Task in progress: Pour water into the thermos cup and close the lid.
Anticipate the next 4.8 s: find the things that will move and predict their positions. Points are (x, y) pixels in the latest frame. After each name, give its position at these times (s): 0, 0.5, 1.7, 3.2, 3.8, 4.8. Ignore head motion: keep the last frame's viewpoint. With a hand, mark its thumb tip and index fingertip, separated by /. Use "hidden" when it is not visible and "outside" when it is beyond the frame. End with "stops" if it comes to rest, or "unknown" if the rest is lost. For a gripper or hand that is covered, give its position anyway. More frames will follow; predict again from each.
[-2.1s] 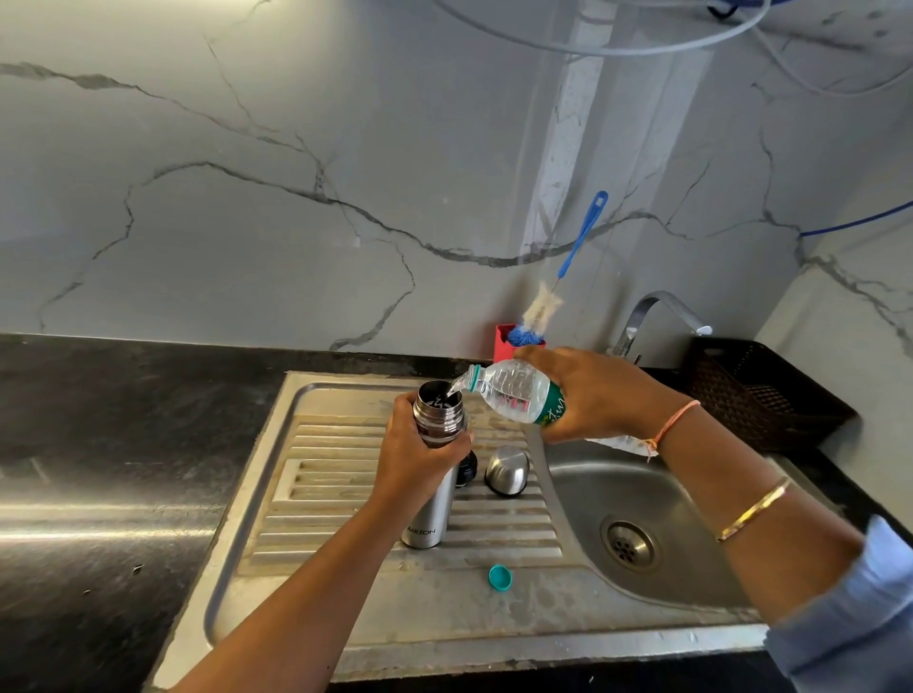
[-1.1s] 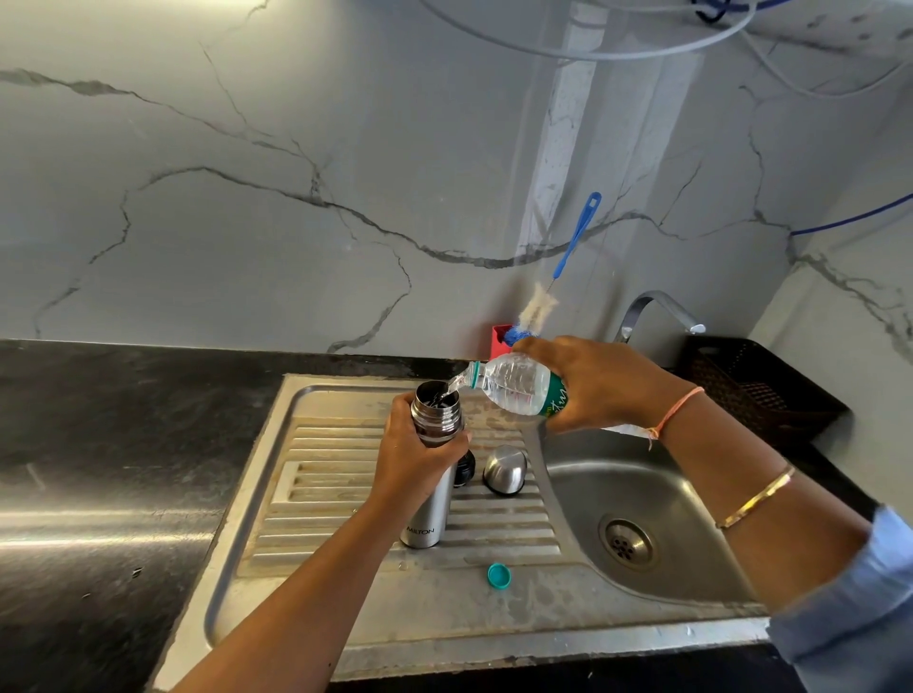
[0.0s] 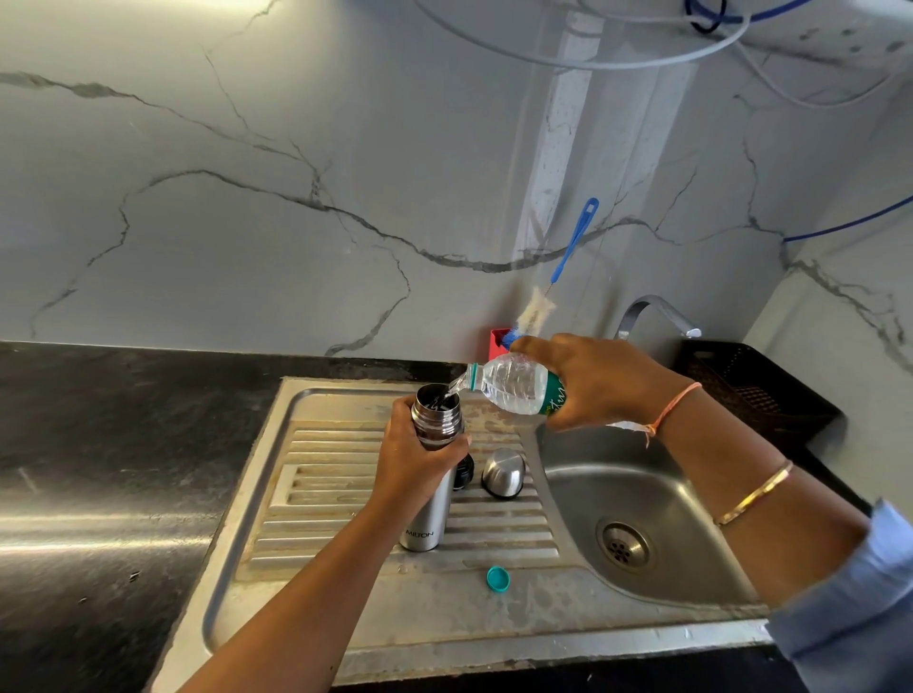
clear plastic water bottle with green label: (552, 393) (550, 391) (553, 387) (540, 348) (531, 329) (511, 297)
right hand: (529, 416)/(505, 333) (530, 414)/(505, 333) (530, 409)/(503, 328) (508, 366)/(457, 315) (495, 338)/(441, 313) (479, 331)/(422, 308)

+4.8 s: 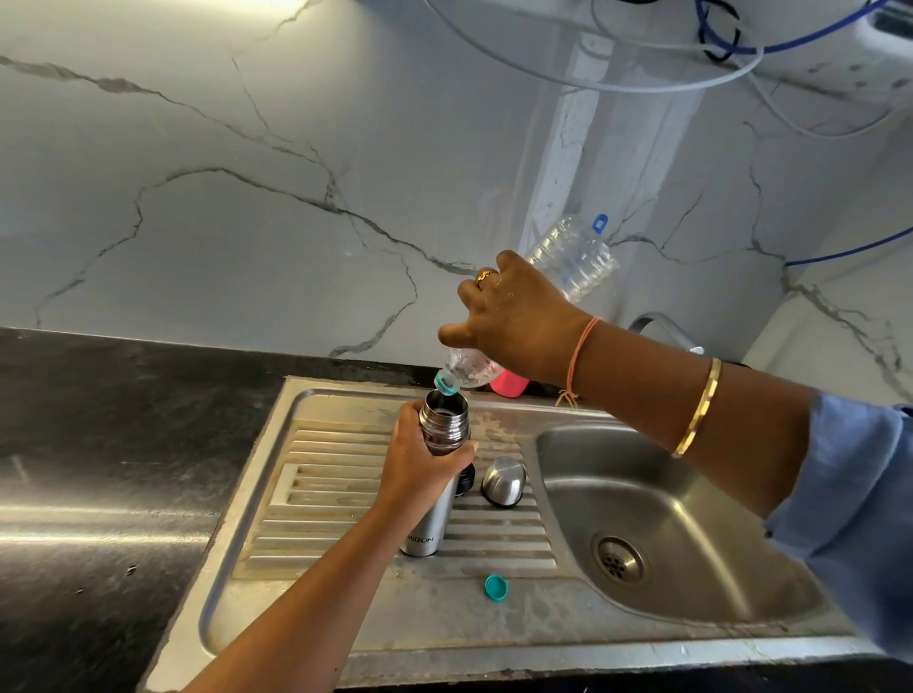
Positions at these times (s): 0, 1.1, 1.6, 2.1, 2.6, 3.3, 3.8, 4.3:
clear plastic water bottle with green label: (525, 307) (539, 423) (565, 507) (574, 549) (573, 524) (582, 535) (594, 550) (578, 541)
teal bottle cap: (495, 587) (495, 587) (495, 587) (501, 584) (549, 421) (572, 427) (587, 436) hidden
left hand: (476, 446)/(440, 411) (483, 456)/(429, 388) (509, 543)/(505, 506) (507, 576)/(518, 552) (543, 416)/(542, 416) (565, 430)/(570, 419) (587, 437)/(586, 429) (594, 425)/(588, 437)
right hand: (492, 339)/(436, 314) (513, 447)/(493, 365) (537, 525)/(540, 448) (545, 561)/(553, 487) (539, 528)/(569, 465) (550, 533)/(566, 463) (575, 550)/(560, 478) (546, 546)/(551, 465)

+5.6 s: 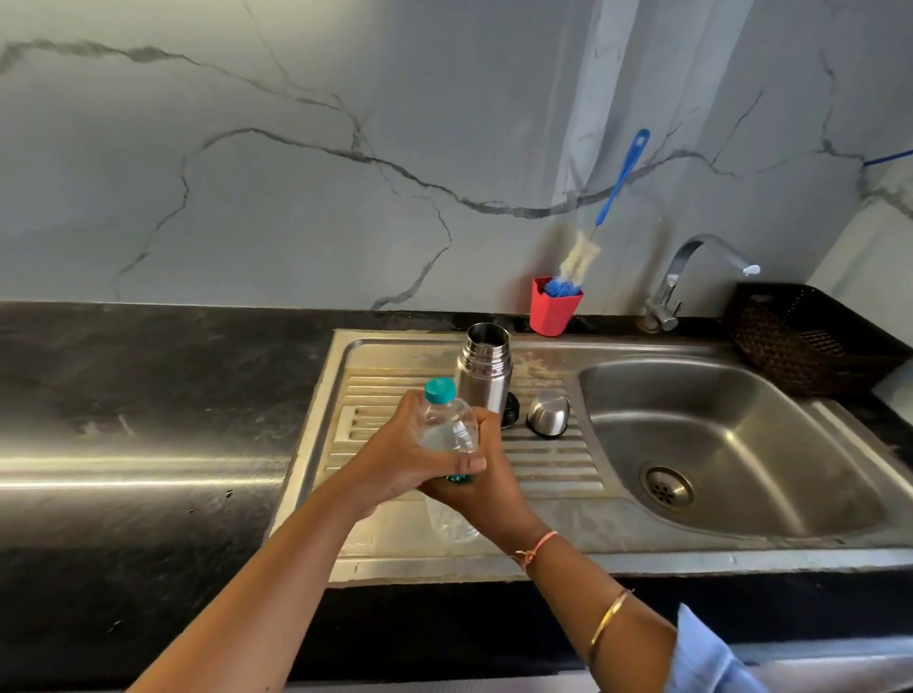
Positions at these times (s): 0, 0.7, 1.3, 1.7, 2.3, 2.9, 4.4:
clear plastic water bottle with green label: (451, 464) (392, 366) (423, 311) (420, 313) stops
teal bottle cap: (439, 390) (374, 318) (421, 266) stops
black thermos stopper: (511, 410) hidden hidden hidden hidden hidden (514, 368)
left hand: (487, 455)/(450, 396) (403, 360)/(366, 329) (432, 308)/(408, 279) (430, 308)/(408, 281) (430, 315)/(400, 279) (435, 316)/(408, 306) (506, 391)/(471, 343)
right hand: (413, 478)/(452, 411) (441, 396)/(503, 348) (455, 387)/(489, 340) (456, 390)/(490, 344) (456, 391)/(490, 347) (454, 389)/(491, 338) (502, 378)/(496, 352)

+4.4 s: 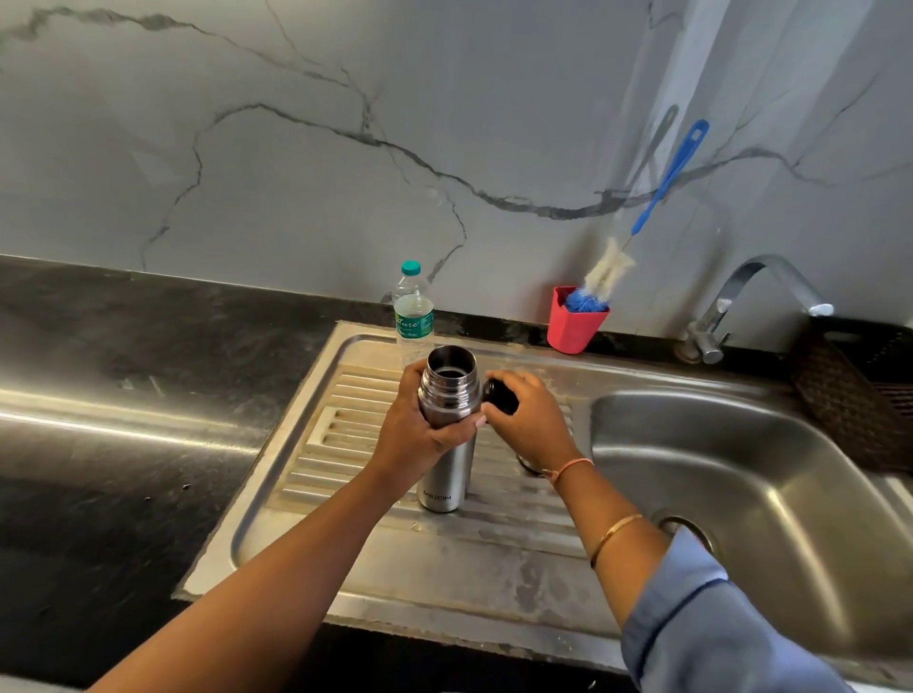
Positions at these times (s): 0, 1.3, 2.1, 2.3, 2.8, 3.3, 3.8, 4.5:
black thermos stopper: (499, 396) (448, 363) (450, 363) stops
right hand: (486, 405)/(486, 373) (413, 398)/(438, 319) (428, 392)/(463, 307) (432, 386)/(480, 311) (414, 393)/(462, 309) (427, 393)/(455, 303) (425, 393)/(441, 336) (421, 381)/(454, 342)

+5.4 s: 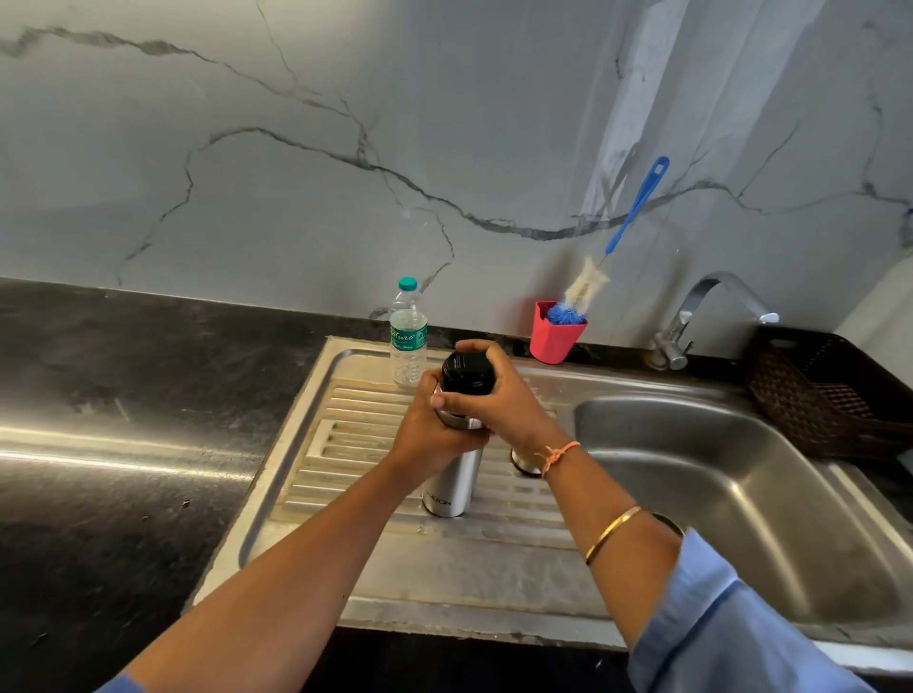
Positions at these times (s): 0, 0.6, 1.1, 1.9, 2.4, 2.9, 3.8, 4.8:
steel thermos cup lid: (524, 462) (524, 462) (524, 462) (534, 403) (465, 355) (437, 378) (437, 378) (448, 373)
left hand: (488, 441)/(463, 380) (486, 442)/(464, 375) (490, 442)/(466, 380) (489, 439)/(462, 376) (497, 440)/(459, 383) (492, 439)/(461, 388) (496, 433)/(461, 378) (501, 418)/(460, 380)
right hand: (431, 399)/(451, 349) (437, 395)/(446, 358) (442, 380)/(455, 354) (516, 411)/(534, 385) (466, 379)/(461, 312) (432, 410)/(452, 327) (446, 409)/(458, 318) (445, 388)/(476, 332)

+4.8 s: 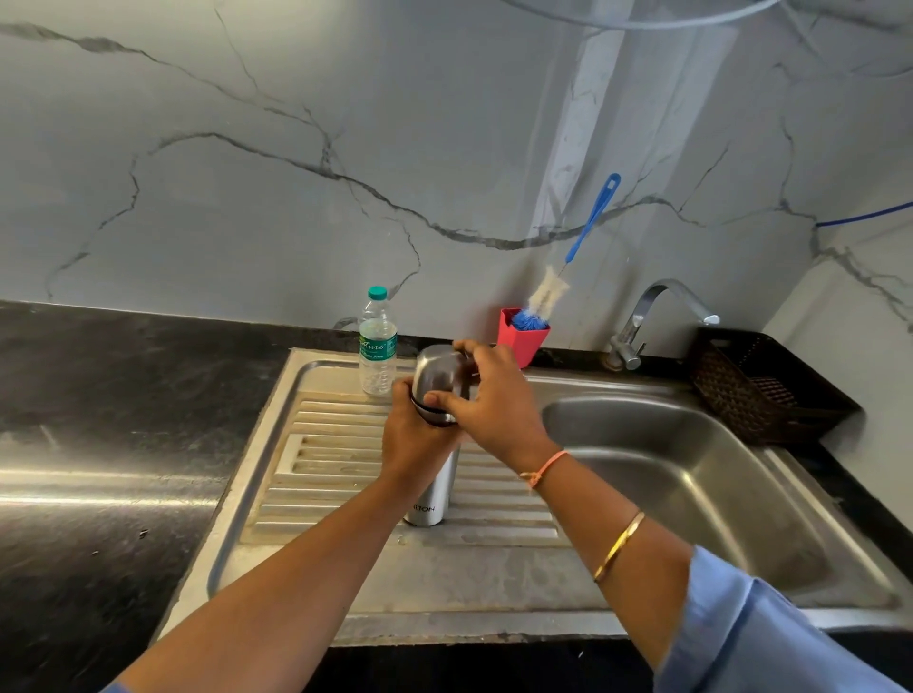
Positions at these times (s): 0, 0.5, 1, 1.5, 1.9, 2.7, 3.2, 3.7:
steel thermos body: (432, 460) (459, 465) (490, 457) (536, 450) (519, 438) (467, 392) (462, 401) (463, 401)
steel thermos cup lid: (441, 379) (498, 387) (542, 379) (608, 374) (530, 352) (483, 320) (474, 331) (476, 331)
left hand: (480, 422)/(439, 386) (508, 436)/(486, 392) (535, 430)/(512, 386) (574, 428)/(558, 377) (545, 399)/(494, 353) (489, 375)/(465, 336) (482, 384)/(462, 344) (482, 383)/(464, 345)
right hand: (425, 395)/(453, 339) (464, 373)/(475, 351) (497, 359)/(504, 345) (551, 362)/(542, 342) (530, 429)/(521, 366) (447, 396)/(470, 354) (442, 406)/(466, 364) (445, 409)/(468, 367)

